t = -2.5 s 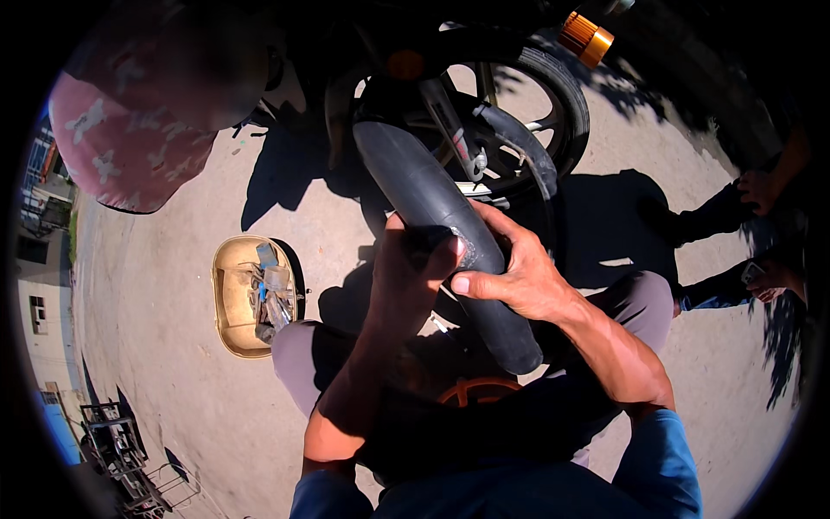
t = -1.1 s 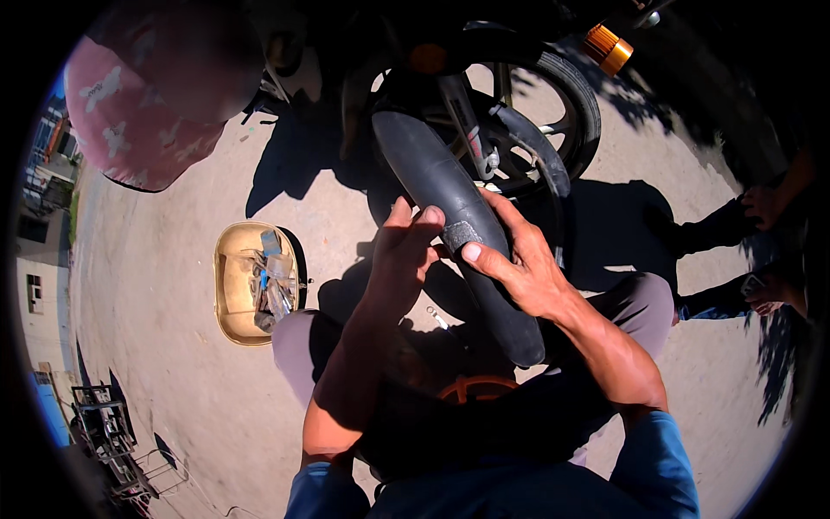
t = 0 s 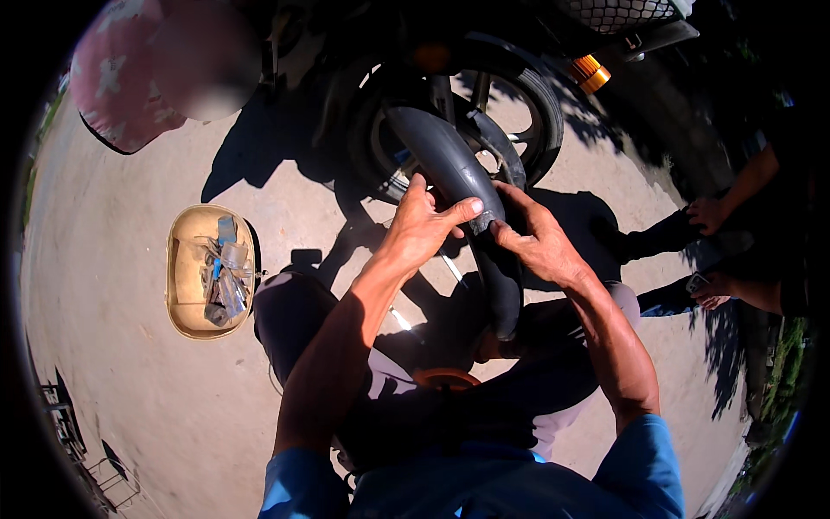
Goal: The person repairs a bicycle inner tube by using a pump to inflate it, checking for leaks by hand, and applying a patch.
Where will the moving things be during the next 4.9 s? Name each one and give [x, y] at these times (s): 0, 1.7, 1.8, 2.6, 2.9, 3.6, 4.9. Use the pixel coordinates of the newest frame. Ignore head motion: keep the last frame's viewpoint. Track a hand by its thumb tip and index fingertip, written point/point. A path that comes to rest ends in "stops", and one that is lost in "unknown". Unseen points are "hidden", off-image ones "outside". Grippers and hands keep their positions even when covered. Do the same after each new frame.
black rubber inner tube: [473, 201] [437, 215] [437, 215] [434, 216] [429, 215] [428, 217] [354, 206]
left hand: [483, 203]/[452, 177] [438, 235]/[431, 188] [438, 236]/[432, 188] [433, 240]/[424, 195] [428, 236]/[424, 198] [429, 238]/[421, 197] [370, 225]/[331, 212]
right hand: [491, 236]/[496, 187] [439, 269]/[452, 204] [440, 269]/[452, 204] [434, 273]/[449, 206] [430, 274]/[444, 207] [430, 271]/[442, 204] [465, 312]/[473, 267]

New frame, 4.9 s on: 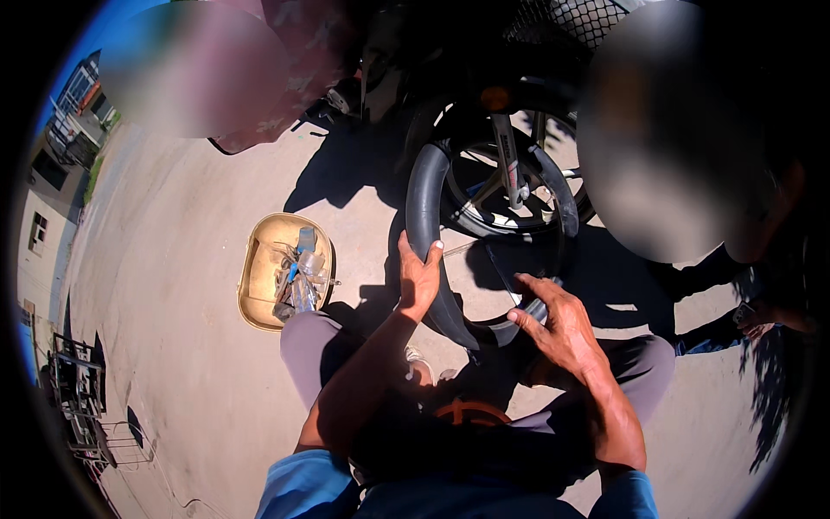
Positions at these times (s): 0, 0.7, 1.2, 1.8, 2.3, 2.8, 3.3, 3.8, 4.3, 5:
black rubber inner tube: [424, 227] [416, 250] [461, 230] [449, 244] [432, 249] [427, 251] [426, 252] [426, 252] [431, 249] [461, 242]
left hand: [437, 244]/[403, 232] [414, 240]/[398, 225] [466, 243]/[434, 220] [461, 283]/[426, 242] [437, 284]/[405, 249] [433, 288]/[402, 254] [433, 294]/[402, 258] [434, 292]/[405, 256] [426, 285]/[404, 249] [447, 244]/[455, 235]
right hand: [513, 316]/[523, 278] [564, 308]/[578, 273] [472, 323]/[503, 264] [465, 317]/[486, 274] [441, 320]/[460, 278] [433, 320]/[451, 278] [430, 318]/[450, 278] [428, 317]/[448, 278] [433, 320]/[447, 281] [462, 328]/[466, 287]

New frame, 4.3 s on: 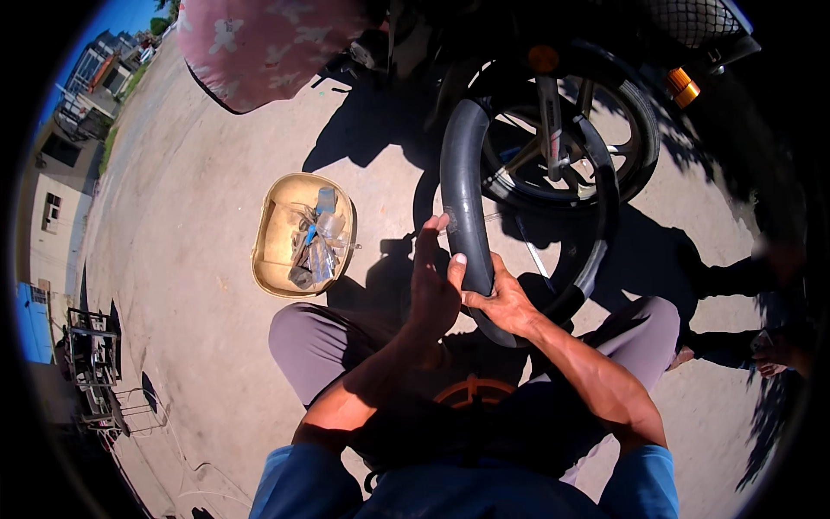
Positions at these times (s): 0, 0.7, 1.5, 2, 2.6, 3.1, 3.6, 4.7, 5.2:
black rubber inner tube: [464, 218] [500, 215] [550, 209] [568, 207] [561, 218] [520, 199] [489, 201] [483, 184] [461, 185]
left hand: [457, 258]/[436, 217] [485, 216]/[494, 207] [540, 232]/[536, 209] [399, 224]/[395, 223] [434, 248]/[427, 238] [492, 220]/[495, 209] [575, 195]/[574, 188] [563, 185]/[559, 177] [553, 186]/[550, 183]
right hand: [461, 296]/[478, 254] [493, 311]/[500, 264] [555, 234]/[569, 213] [584, 228]/[584, 222] [573, 243]/[582, 235] [541, 251]/[555, 235] [546, 237]/[559, 224] [539, 237]/[550, 221] [539, 237]/[550, 220]

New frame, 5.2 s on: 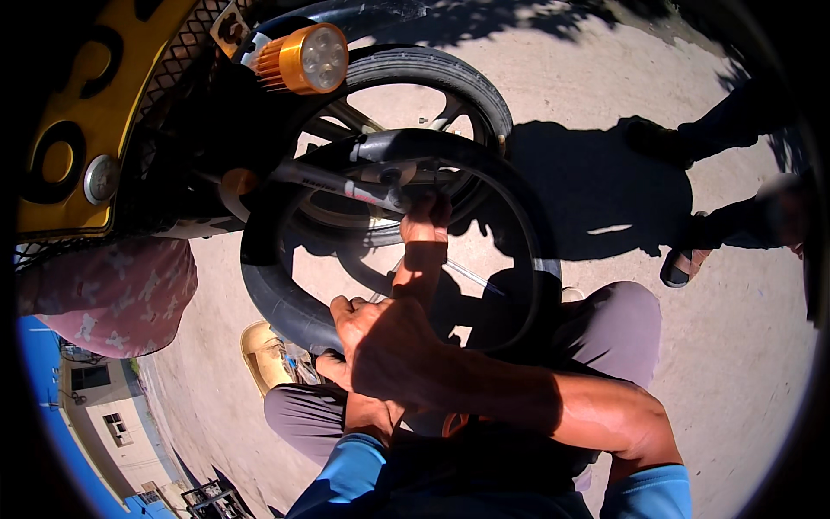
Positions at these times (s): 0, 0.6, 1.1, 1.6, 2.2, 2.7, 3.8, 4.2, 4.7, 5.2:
left hand: [430, 196]/[427, 194] [438, 191]/[430, 184] [432, 187]/[423, 181] [441, 190]/[433, 182] [436, 187]/[426, 179] [440, 197]/[434, 192] [446, 182]/[445, 185] [436, 212]/[436, 215] [441, 180]/[442, 183] [425, 212]/[427, 217]
right hand: [337, 366]/[360, 321] [332, 364]/[353, 319] [332, 363]/[354, 317] [326, 359]/[349, 314] [324, 357]/[349, 309] [323, 354]/[347, 311] [324, 354]/[346, 313] [324, 357]/[345, 310] [325, 357]/[345, 315] [325, 349]/[345, 311]

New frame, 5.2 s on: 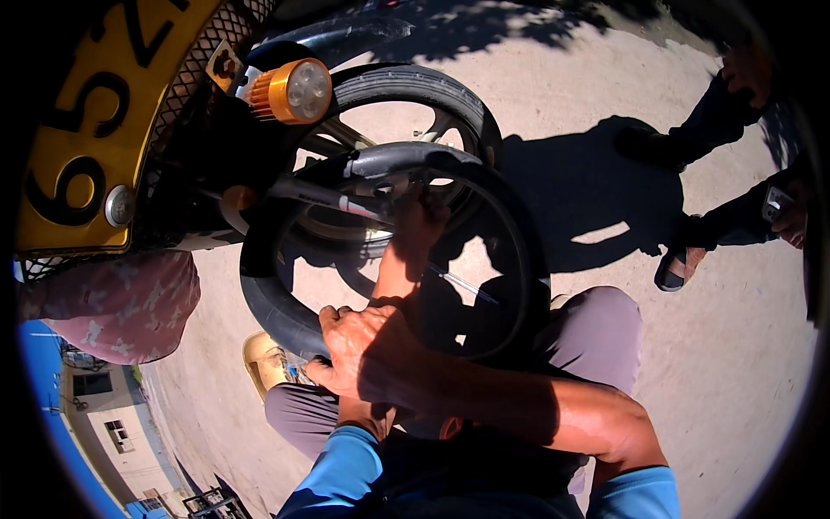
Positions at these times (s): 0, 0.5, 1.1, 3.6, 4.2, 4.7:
left hand: [413, 225]/[414, 230] [419, 201]/[419, 204] [424, 189]/[424, 191] stops

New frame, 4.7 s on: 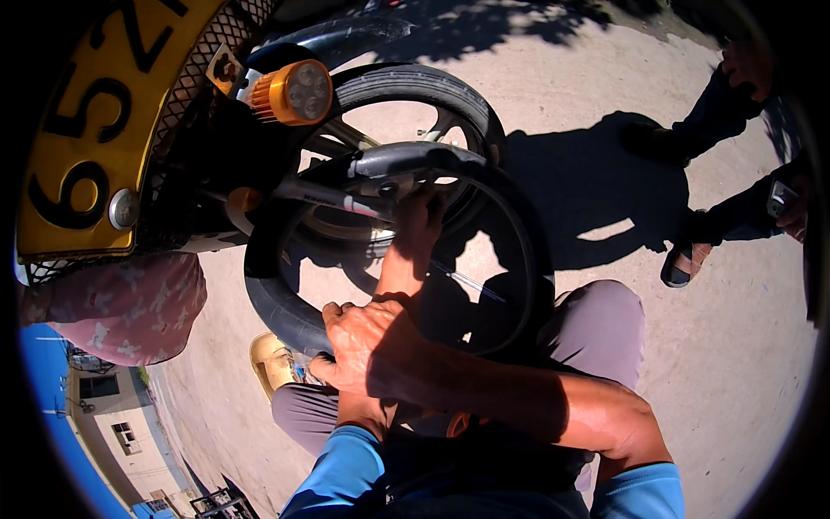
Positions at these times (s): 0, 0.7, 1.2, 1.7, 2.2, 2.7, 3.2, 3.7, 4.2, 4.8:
black rubber inner tube: [298, 324] [305, 316] [295, 326] [294, 327] [289, 334] [292, 329] [295, 323] [296, 324] [316, 314] [329, 326]
left hand: [430, 183]/[432, 185] [432, 181]/[437, 182] [427, 184]/[429, 187] [430, 182]/[434, 187] [433, 192]/[435, 192] [433, 190]/[436, 194] [432, 192]/[432, 196] [434, 196]/[438, 190] [403, 281]/[406, 277] [359, 300]/[360, 304]

